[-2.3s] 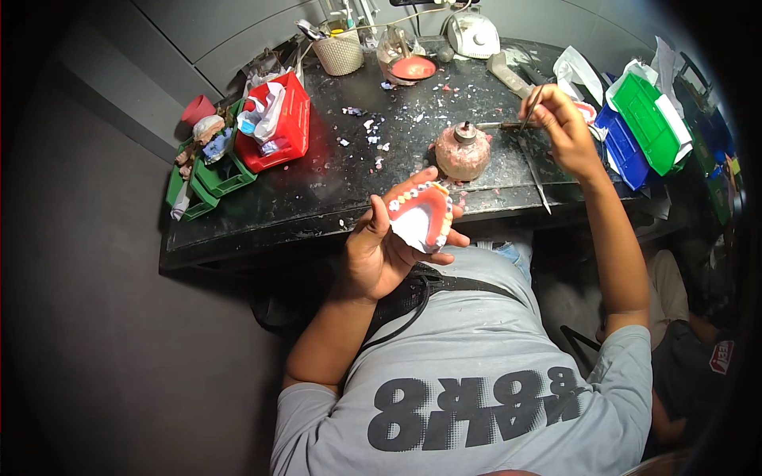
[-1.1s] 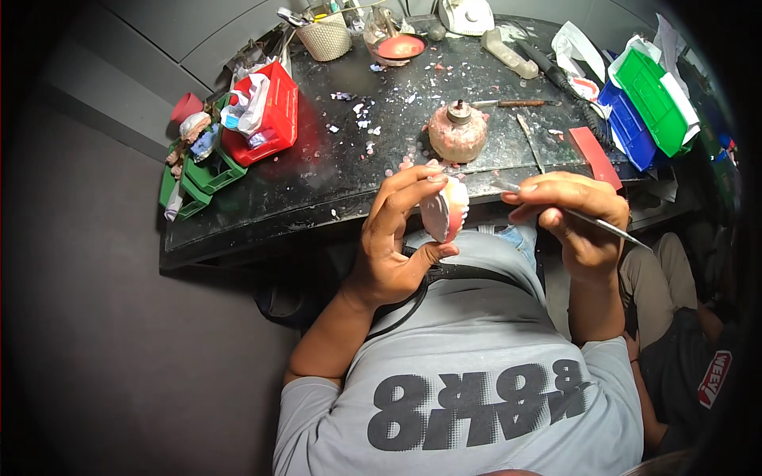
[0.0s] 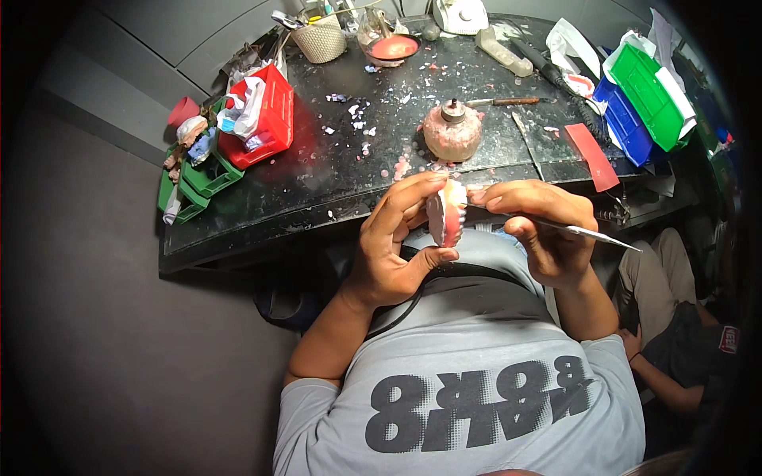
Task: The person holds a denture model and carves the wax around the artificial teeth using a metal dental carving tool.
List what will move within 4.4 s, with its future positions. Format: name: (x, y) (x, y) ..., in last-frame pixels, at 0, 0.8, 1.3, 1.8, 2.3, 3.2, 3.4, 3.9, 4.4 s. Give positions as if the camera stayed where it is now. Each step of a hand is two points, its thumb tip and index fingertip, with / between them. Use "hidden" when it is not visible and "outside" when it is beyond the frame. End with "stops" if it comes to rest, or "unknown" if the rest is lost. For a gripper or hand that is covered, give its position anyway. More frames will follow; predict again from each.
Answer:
pink wax denture model: (446, 214) (437, 206) (441, 206) (411, 213) (424, 215) (433, 228) stops
thin metal carving tool: (554, 225) (590, 184) (565, 197) (502, 137) (495, 137) stops
flat-handled metal scalpel: (527, 145) (527, 145) (527, 145) (527, 145) (532, 140) (548, 229) (531, 252) (526, 261) (529, 260)
left hand: (459, 255)/(440, 179) (400, 197)/(437, 167) (431, 223)/(434, 161) (442, 222)/(418, 181) (449, 223)/(436, 191) (460, 237)/(443, 202) (462, 241)/(446, 204) stops
right hand: (495, 225)/(494, 203) (606, 204)/(560, 212) (529, 186)/(520, 170) (510, 143)/(533, 162) (547, 164)/(552, 156) (485, 228)/(488, 210) (473, 239)/(476, 224) (469, 244)/(471, 230) (469, 244)/(471, 230)

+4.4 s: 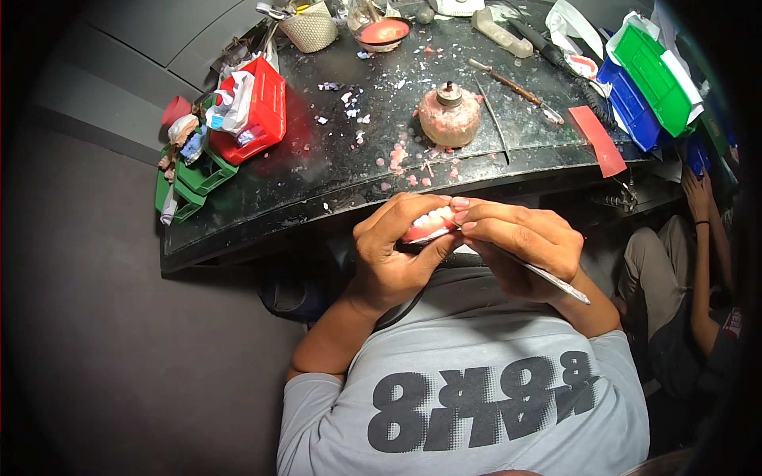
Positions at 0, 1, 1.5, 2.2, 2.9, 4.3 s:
pink wax denture model: (430, 225) (426, 224) (426, 224) (416, 203) (421, 243) (420, 241)
flat-handled metal scalpel: (527, 265) (527, 265) (522, 264) (533, 247) (503, 269) (504, 259)
left hand: (460, 234)/(443, 199) (459, 233)/(444, 204) (457, 233)/(442, 203) (438, 226)/(403, 159) (382, 176)/(460, 225) (377, 173)/(455, 229)
right hand: (468, 236)/(470, 221) (471, 235)/(470, 220) (469, 233)/(467, 218) (475, 232)/(474, 216) (457, 253)/(454, 242) (458, 246)/(452, 236)

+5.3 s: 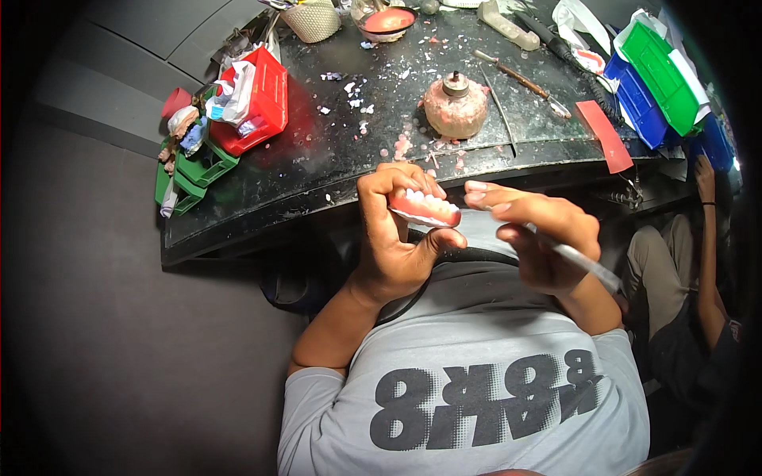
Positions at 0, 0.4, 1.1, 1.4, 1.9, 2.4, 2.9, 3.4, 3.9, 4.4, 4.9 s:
flat-handled metal scalpel: (555, 246) (531, 270) (524, 275) (523, 254) (531, 262) (513, 275) (512, 276) (520, 271) (515, 268) (522, 264) (524, 255)
left hand: (470, 250)/(414, 183) (471, 242)/(412, 190) (466, 237)/(407, 192) (471, 233)/(416, 204) (458, 213)/(432, 181) (450, 212)/(432, 195) (449, 214)/(430, 193) (455, 217)/(427, 189) stops
right hand: (493, 226)/(496, 205) (470, 233)/(472, 220) (462, 239)/(466, 213) (478, 221)/(478, 199) (487, 221)/(482, 204) (460, 233)/(463, 213) (466, 231)/(466, 212) (470, 232)/(471, 214) (464, 229)/(467, 211) (468, 224)/(470, 209) (476, 218)/(473, 207)

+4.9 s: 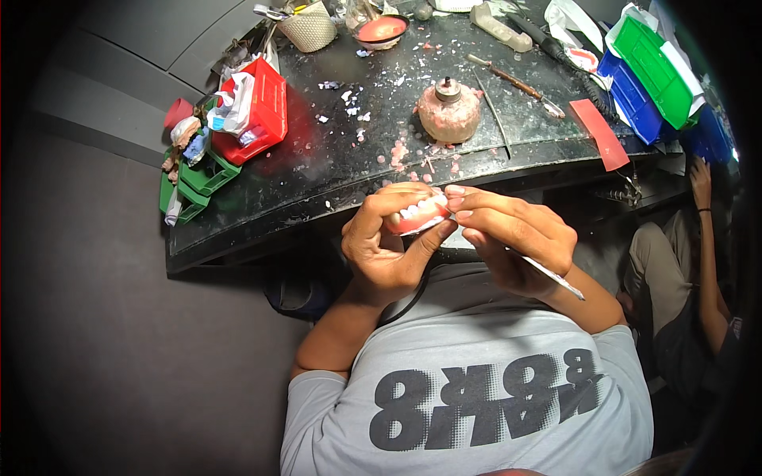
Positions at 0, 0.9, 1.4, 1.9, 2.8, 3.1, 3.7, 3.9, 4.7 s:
flat-handled metal scalpel: (518, 255) (512, 261) (553, 242) (524, 269) (517, 264) (512, 266) (521, 256) (523, 253) (527, 247)
right hand: (470, 220)/(466, 210) (465, 220)/(459, 208) (501, 220)/(503, 197) (473, 244)/(471, 217) (466, 233)/(468, 216) (456, 235)/(463, 214) (468, 224)/(470, 213) stops

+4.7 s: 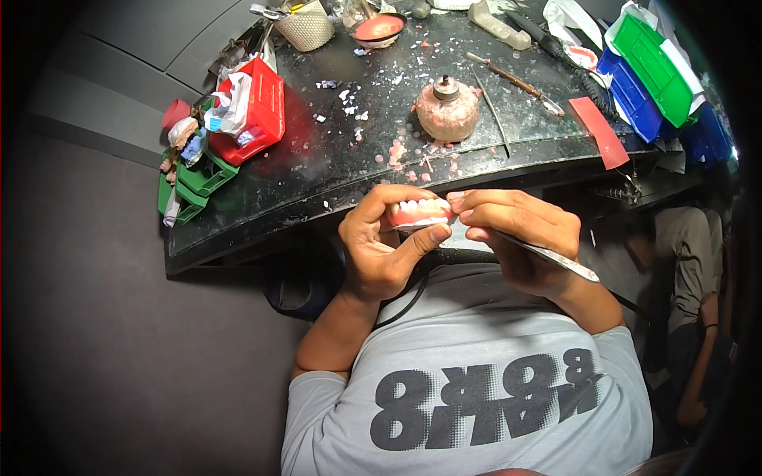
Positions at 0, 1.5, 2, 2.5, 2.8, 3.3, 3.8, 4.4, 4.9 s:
pink wax denture model: (420, 214) (408, 236) (430, 226) (430, 226) (429, 225) (429, 224) (429, 224) (429, 223) (426, 216)
flat-handled metal scalpel: (526, 246) (548, 223) (532, 258) (532, 255) (532, 250) (530, 246) (532, 240) (531, 238) (544, 217)
left hand: (447, 227)/(426, 193) (351, 176)/(428, 199) (350, 161)/(455, 203) (351, 165)/(456, 200) (349, 165)/(453, 201) (351, 161)/(451, 202) (351, 162)/(451, 206) (355, 160)/(449, 205) (348, 157)/(448, 191)
right hand: (469, 225)/(466, 210) (489, 231)/(486, 219) (467, 247)/(469, 228) (465, 245)/(466, 229) (466, 245)/(468, 227) (467, 239)/(465, 223) (463, 241)/(464, 226) (466, 234)/(466, 221) (481, 222)/(478, 216)

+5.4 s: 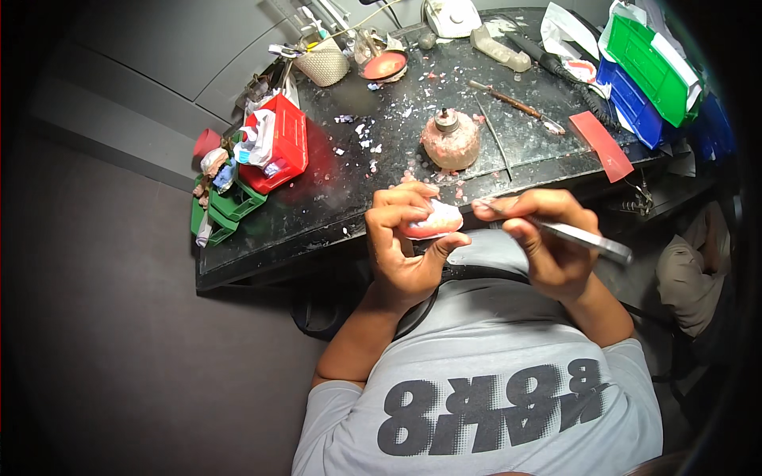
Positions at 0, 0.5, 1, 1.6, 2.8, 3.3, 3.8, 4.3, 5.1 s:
pink wax denture model: (433, 220) (431, 222) (427, 221) (431, 225) (430, 227) (430, 243) (430, 242) (430, 242) (447, 275)
flat-handled metal scalpel: (554, 228) (535, 251) (551, 225) (527, 253) (534, 251) (526, 231) (525, 231) (524, 229) (552, 243)
left hand: (474, 244)/(421, 207) (471, 236)/(415, 213) (465, 229)/(411, 208) (466, 232)/(417, 214) (469, 244)/(416, 212) (476, 256)/(422, 216) stops
right hand: (503, 226)/(509, 205) (481, 235)/(482, 220) (499, 222)/(502, 212) (472, 235)/(471, 219) (479, 234)/(479, 224) (482, 241)/(472, 235) (480, 242)/(473, 237) (483, 246)/(475, 244) (507, 245)/(511, 225)

